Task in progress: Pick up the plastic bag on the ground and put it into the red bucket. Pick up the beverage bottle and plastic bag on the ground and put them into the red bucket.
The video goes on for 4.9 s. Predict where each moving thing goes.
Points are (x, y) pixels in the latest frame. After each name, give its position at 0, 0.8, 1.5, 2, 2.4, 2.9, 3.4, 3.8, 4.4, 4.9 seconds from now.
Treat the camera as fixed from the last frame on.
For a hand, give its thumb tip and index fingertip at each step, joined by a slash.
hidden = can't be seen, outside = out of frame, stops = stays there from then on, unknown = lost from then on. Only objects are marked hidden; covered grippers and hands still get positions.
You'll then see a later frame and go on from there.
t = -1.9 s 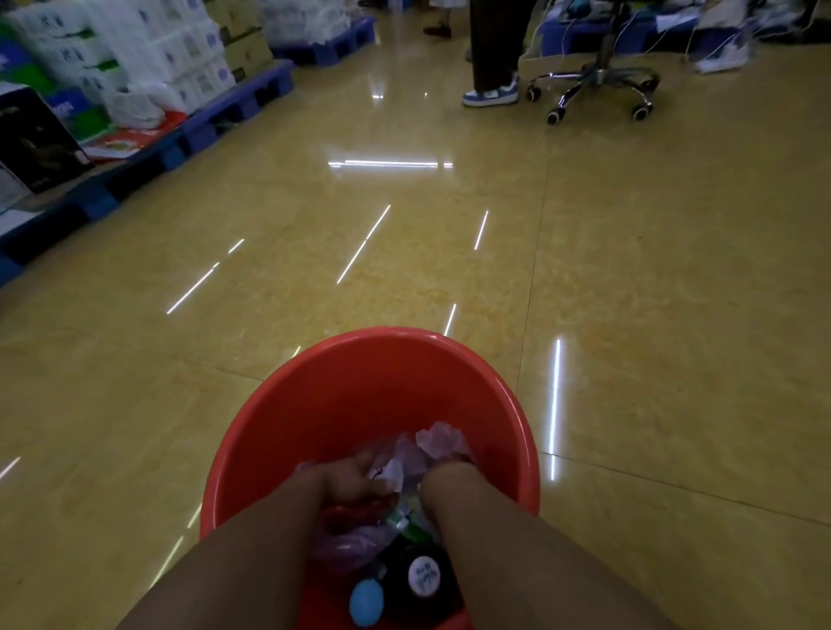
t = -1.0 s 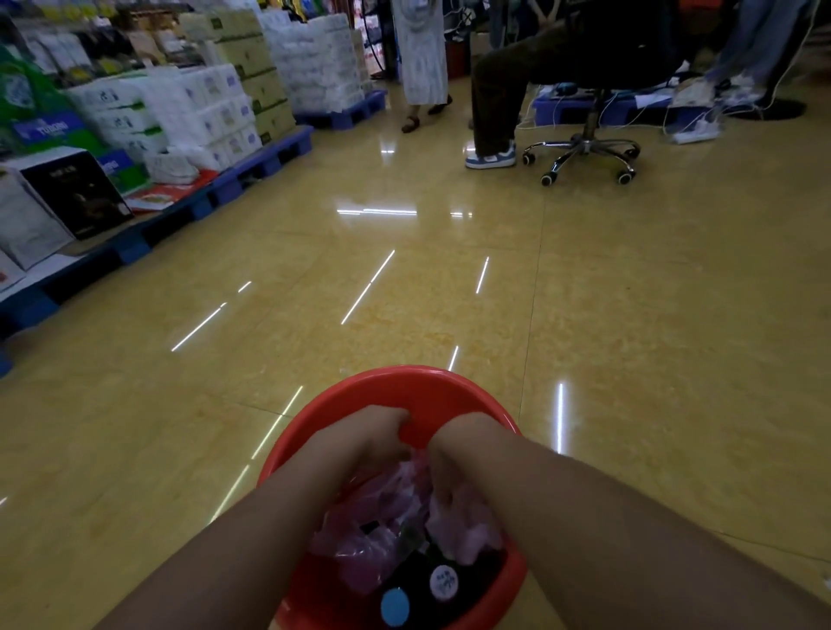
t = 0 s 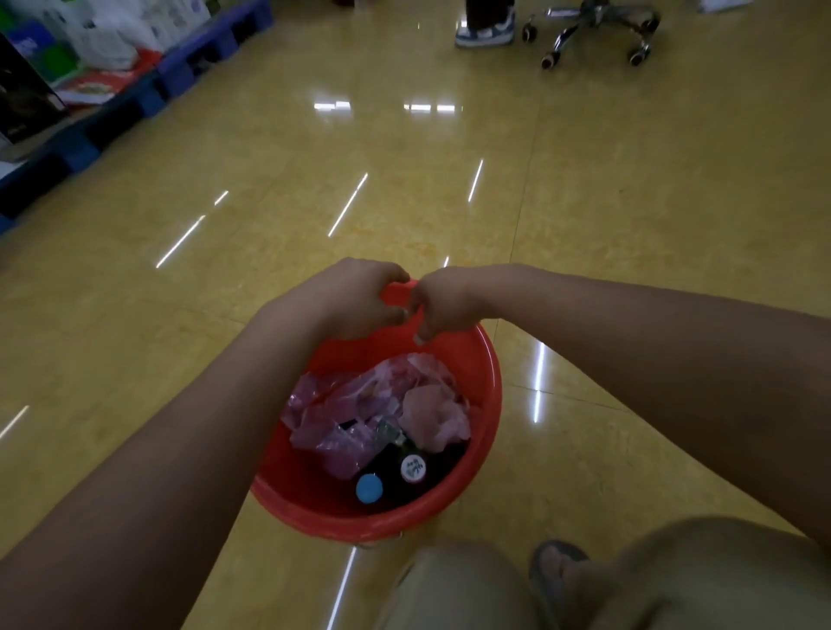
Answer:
left hand: (408, 310)/(408, 270) outside unknown
right hand: (412, 343)/(412, 322) (786, 8)/(710, 51) unknown

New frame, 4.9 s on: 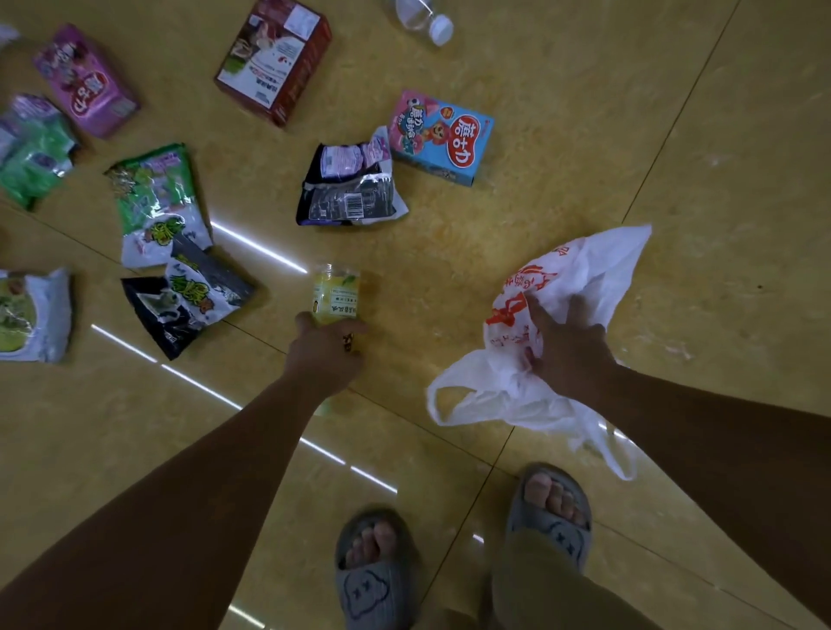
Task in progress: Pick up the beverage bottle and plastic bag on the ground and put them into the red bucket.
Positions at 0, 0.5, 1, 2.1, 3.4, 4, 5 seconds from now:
yellow-label beverage bottle: (334, 312) (376, 307) (327, 271) hidden hidden hidden hidden
white plastic bag with red print: (539, 338) (530, 362) (573, 350) hidden hidden hidden hidden
left hand: (361, 357)/(364, 327) (390, 345)/(397, 266) (310, 367)/(181, 94) unknown
right hand: (522, 353)/(531, 291) (547, 362)/(522, 310) (620, 353)/(529, 232) unknown

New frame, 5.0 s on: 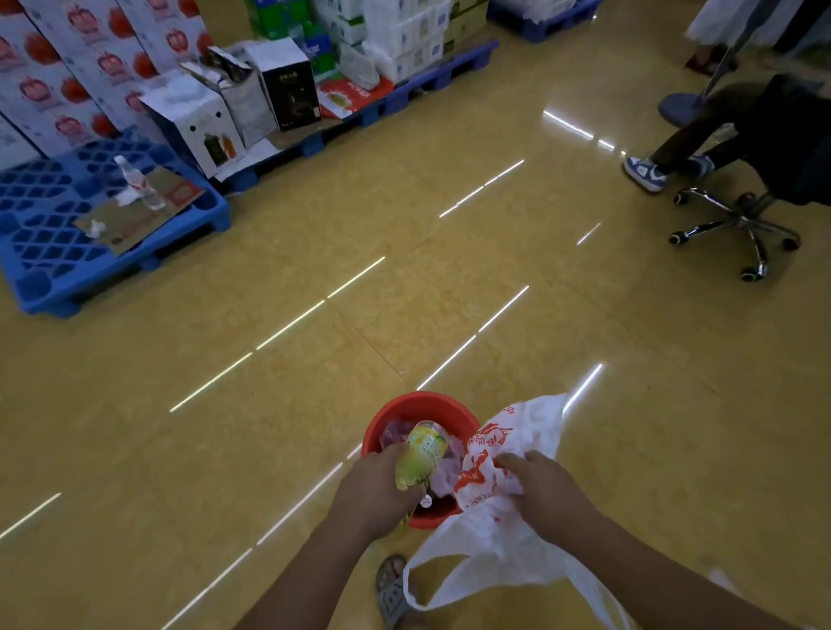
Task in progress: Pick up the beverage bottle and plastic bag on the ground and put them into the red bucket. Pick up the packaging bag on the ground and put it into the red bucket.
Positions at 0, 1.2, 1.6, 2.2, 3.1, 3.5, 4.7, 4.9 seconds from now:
yellow-label beverage bottle: (419, 457) (428, 422) (437, 446) (448, 447) (439, 437) stops
white plastic bag with red print: (500, 487) (444, 473) (442, 488) (447, 482) (447, 474) stops
left hand: (426, 482)/(408, 435) (436, 423)/(427, 419) (445, 424)/(440, 429) (442, 418)/(434, 426) (445, 384)/(439, 386) (483, 351)/(468, 344) (704, 431)/(687, 362) (807, 536)/(801, 462)
right hand: (512, 485)/(491, 451) (445, 476)/(440, 466) (447, 471)/(446, 468) (453, 478)/(456, 473) (484, 440)/(493, 454) (530, 461)/(533, 458) (762, 518)/(781, 484) outside

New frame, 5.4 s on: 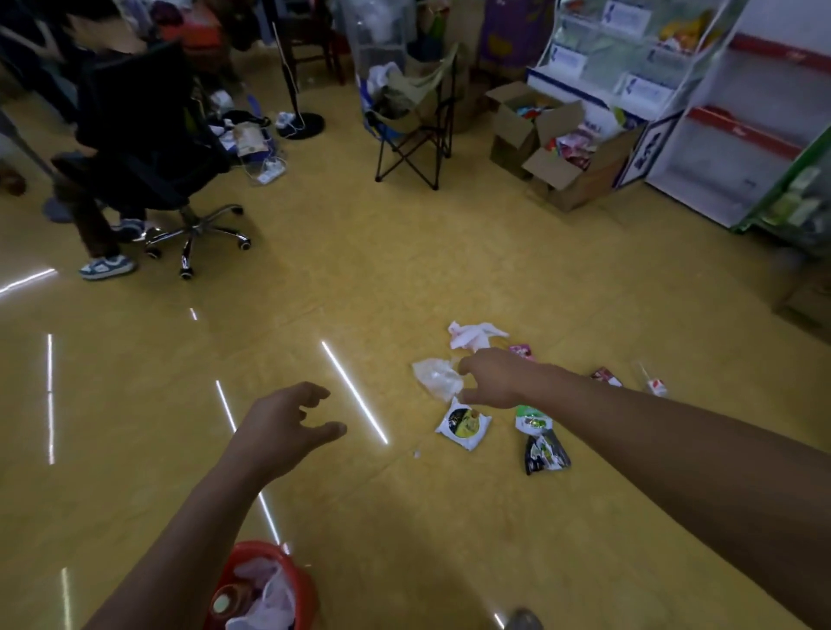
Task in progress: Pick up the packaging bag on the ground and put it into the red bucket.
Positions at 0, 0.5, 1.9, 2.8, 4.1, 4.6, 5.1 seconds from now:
white snack packet with yellow and black circle: (464, 423) (464, 423) (464, 423) (463, 430) (471, 454) (484, 451) (473, 407)
black snack packet with green logo: (545, 452) (545, 452) (545, 452) (544, 447) (526, 468) (525, 451) (520, 404)
left hand: (346, 429)/(328, 392) (454, 425)/(431, 394) (523, 348)/(510, 335) (505, 419)/(496, 403) (503, 443)/(489, 426) (499, 427)/(493, 417) (488, 378)/(479, 367)
right hand: (457, 395)/(461, 368) (572, 406)/(568, 379) (590, 385)/(600, 383) (550, 435)/(559, 424) (527, 452)/(546, 445) (525, 433)/(540, 424) (517, 384)/(535, 374)

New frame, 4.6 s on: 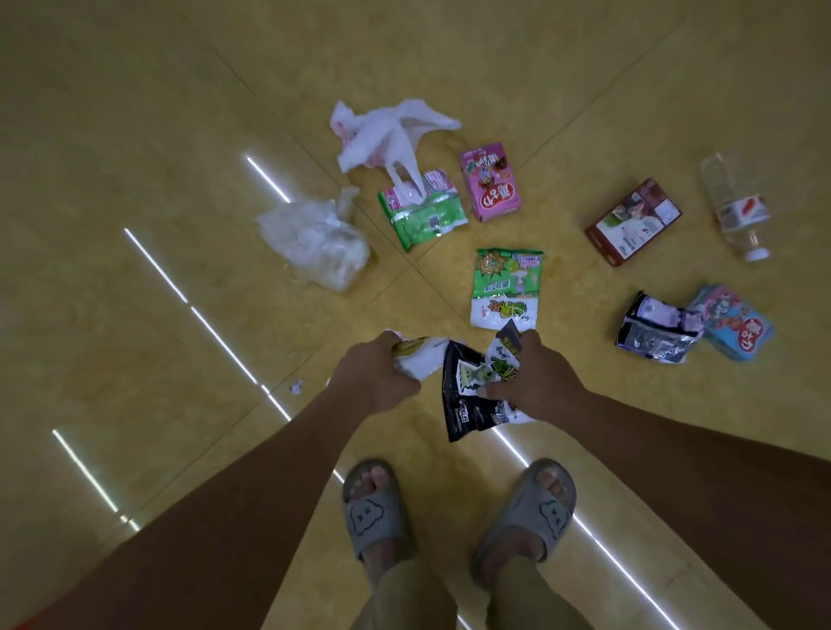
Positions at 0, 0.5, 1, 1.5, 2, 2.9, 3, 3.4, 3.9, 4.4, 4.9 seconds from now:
white snack packet with yellow and black circle: (415, 356) (317, 279) (13, 147) hidden hidden hidden hidden hidden hidden outside outside
black snack packet with green logo: (480, 384) (453, 324) (329, 199) outside outside hidden hidden outside outside outside outside
left hand: (415, 381)/(406, 347) (319, 328)/(299, 272) (36, 248)/(16, 172) unknown
right hand: (475, 388)/(513, 353) (437, 324)/(504, 271) (286, 191)/(367, 81) outside unknown

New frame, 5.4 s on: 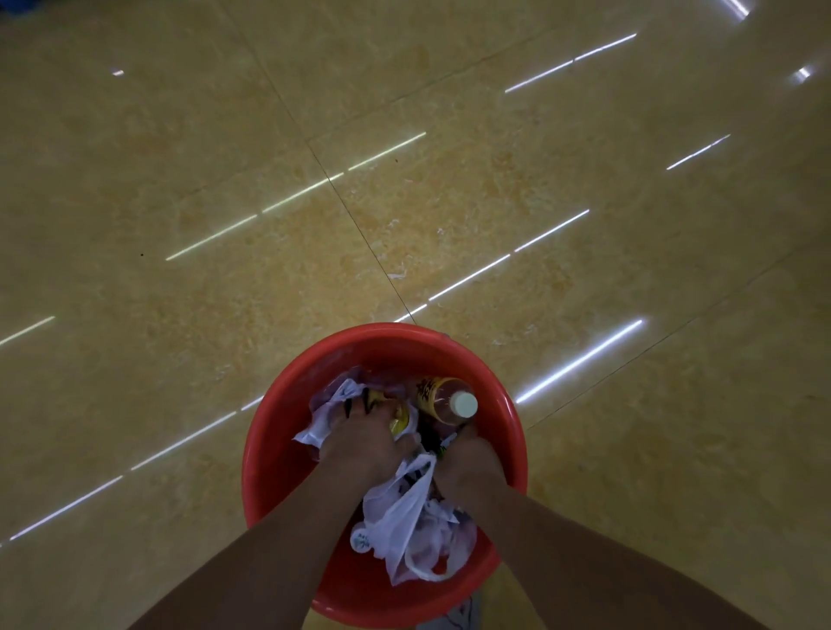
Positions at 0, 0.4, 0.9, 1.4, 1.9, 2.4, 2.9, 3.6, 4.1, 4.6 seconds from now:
white snack packet with yellow and black circle: (370, 410) (379, 407) (382, 404) (380, 398) (413, 485) (413, 485) (413, 485) (413, 485) hidden hidden
black snack packet with green logo: (438, 442) (438, 445) (433, 447) (440, 448) (463, 474) (463, 474) hidden hidden hidden hidden
left hand: (414, 432)/(393, 397) (396, 452)/(404, 418) (401, 472)/(407, 419) (419, 464)/(426, 417) (461, 569)/(487, 439) unknown
right hand: (448, 452)/(462, 431) (455, 472)/(468, 426) (445, 491)/(459, 485) (459, 494)/(458, 458) (542, 591)/(542, 503) unknown

